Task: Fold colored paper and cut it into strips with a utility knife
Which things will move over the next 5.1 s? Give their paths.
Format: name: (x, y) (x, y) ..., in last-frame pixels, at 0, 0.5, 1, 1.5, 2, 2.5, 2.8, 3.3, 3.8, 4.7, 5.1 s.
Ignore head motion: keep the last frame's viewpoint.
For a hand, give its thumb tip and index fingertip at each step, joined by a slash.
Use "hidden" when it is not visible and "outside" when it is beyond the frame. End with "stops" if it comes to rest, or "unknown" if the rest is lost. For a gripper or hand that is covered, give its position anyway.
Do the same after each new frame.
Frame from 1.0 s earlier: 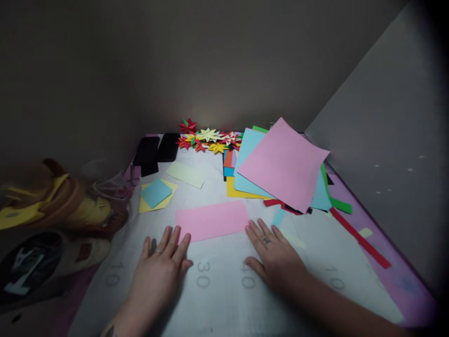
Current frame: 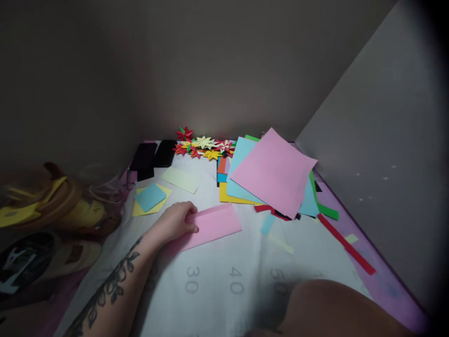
folded pink paper: (205, 227) (199, 204) (196, 220) (195, 219) (195, 219) (195, 220) (196, 220) (198, 218) (196, 219) stops
left hand: (196, 228)/(195, 216) (185, 209)/(182, 216) (181, 242)/(186, 239) (170, 233)/(171, 240) (170, 232)/(164, 242) (163, 236)/(158, 246) (160, 237)/(171, 231) (164, 240)/(191, 232) (160, 242)/(187, 234) (208, 256)/(211, 235) (174, 274)/(178, 246)

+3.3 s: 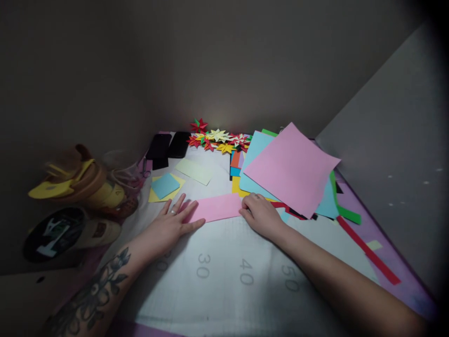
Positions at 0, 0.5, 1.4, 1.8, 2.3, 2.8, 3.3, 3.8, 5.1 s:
large pink paper sheets: (293, 169) (293, 169) (293, 169) (293, 169) (293, 169) (293, 169) (290, 164) (289, 163) (265, 173)
left hand: (177, 226)/(203, 221) (174, 227)/(200, 222) (219, 245)/(222, 225) (186, 258)/(190, 233) (184, 259)/(186, 233) (185, 235)/(183, 219) (217, 230)/(221, 211) (215, 231)/(222, 212) (218, 220)/(223, 219)
right hand: (244, 208)/(245, 211) (216, 237)/(215, 216) (246, 231)/(241, 214) (246, 231)/(242, 213) (199, 258)/(200, 227) (285, 215)/(278, 202) (295, 190)/(312, 174) (324, 179)/(328, 166) (266, 210)/(265, 205)

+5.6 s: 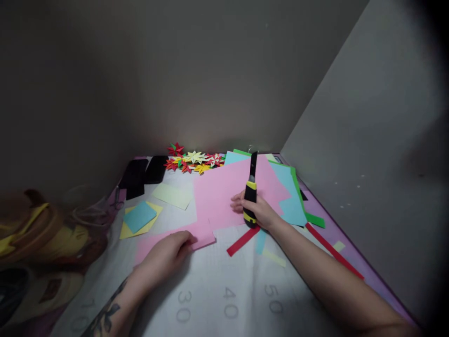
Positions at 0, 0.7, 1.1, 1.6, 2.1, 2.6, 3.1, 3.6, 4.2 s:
folded pink paper: (177, 242) (177, 262) (182, 250) (180, 245) (180, 240) (181, 236) (180, 236) (183, 243) (181, 247)
yellow and black utility knife: (250, 194) (240, 219) (230, 219) (248, 229) (247, 220) (244, 218) (247, 224) stops
large pink paper sheets: (237, 193) (240, 183) stops
left hand: (189, 246)/(195, 247) (185, 270)/(193, 270) (191, 254)/(198, 253) (195, 245)/(201, 244) unknown
right hand: (237, 204)/(235, 203) (239, 225)/(234, 220) (233, 224)/(228, 215) (254, 233)/(241, 220) (255, 225)/(239, 216) (253, 225)/(232, 216) (252, 230)/(233, 220) (254, 226)/(234, 217) (251, 228)/(232, 221)

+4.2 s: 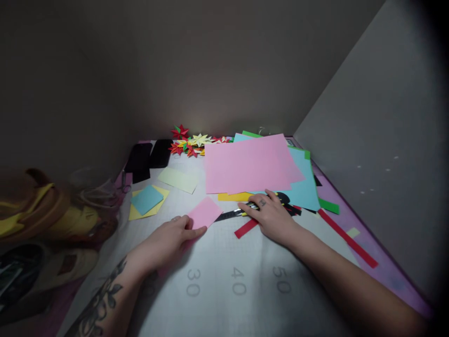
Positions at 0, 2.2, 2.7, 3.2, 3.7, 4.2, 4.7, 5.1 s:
yellow and black utility knife: (253, 207) (243, 212) (242, 217) (239, 220) (238, 221) (238, 224) (235, 231) (227, 239)
left hand: (196, 235)/(204, 233) (190, 250)/(197, 240) unknown
right hand: (259, 211)/(239, 205) (249, 216)/(230, 211) (248, 221)/(230, 215) (245, 224)/(227, 219) (245, 225)/(226, 220) (244, 228)/(224, 223) (238, 235)/(220, 229) (227, 245)/(210, 237)

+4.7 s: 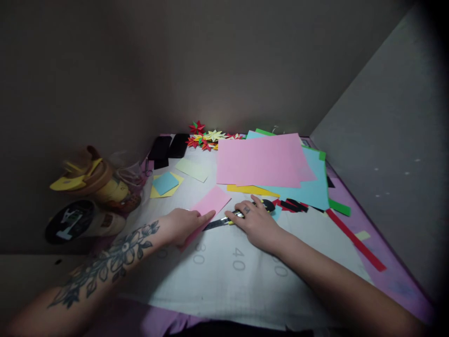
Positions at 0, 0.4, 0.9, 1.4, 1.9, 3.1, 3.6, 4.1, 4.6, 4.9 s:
folded pink paper: (201, 215) (201, 215) (202, 214) (201, 216) (201, 215) (203, 219) (201, 225) (202, 225) (217, 178) (216, 178)
yellow and black utility knife: (239, 215) (231, 221) (225, 228) (224, 230) (229, 232) (292, 205) stops
thin pink paper strip: hidden hidden hidden hidden hidden hidden hidden (214, 246) (256, 179) (264, 172)
left hand: (179, 249)/(214, 212) (180, 242)/(214, 213) (175, 248)/(215, 213) (188, 241)/(215, 211) (187, 239)/(215, 212) (198, 222)/(200, 223) (194, 221)/(194, 220) (194, 218)/(194, 222) (195, 210)/(194, 215) (219, 194)/(222, 191)
right hand: (242, 220)/(226, 213) (231, 227)/(216, 219) (223, 235)/(209, 225) (224, 237)/(209, 227) (235, 236)/(216, 232) (264, 208)/(253, 202) (221, 226)/(220, 223) (230, 239)/(229, 242) (270, 186)/(269, 189) (277, 176)/(274, 177)

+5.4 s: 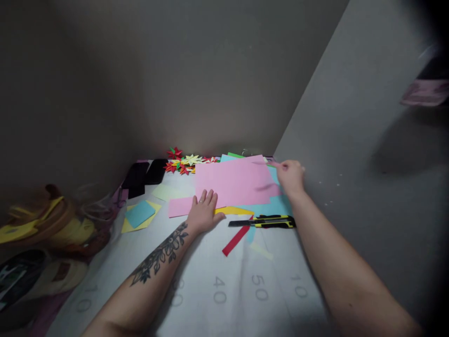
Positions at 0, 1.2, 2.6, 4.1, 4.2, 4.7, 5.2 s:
folded pink paper: (197, 204) (186, 231) (183, 234) (183, 236) (183, 237) (184, 235) (183, 247)
yellow and black utility knife: (265, 222) (262, 221) (246, 223) (245, 226) (245, 227) (244, 228) (241, 225)
thin pink paper strip: (270, 163) (257, 188) stops
left hand: (225, 217)/(219, 197) (193, 236)/(197, 216) (192, 241)/(199, 227) (193, 241)/(202, 225) (193, 241)/(202, 225) (194, 241)/(201, 226) (184, 236)/(198, 233)
right hand: (275, 172)/(270, 174) (258, 223)/(250, 216) (235, 227)/(230, 222) (233, 231)/(226, 226) (233, 232)/(227, 226) (235, 233)/(227, 228) (232, 229)/(225, 223)

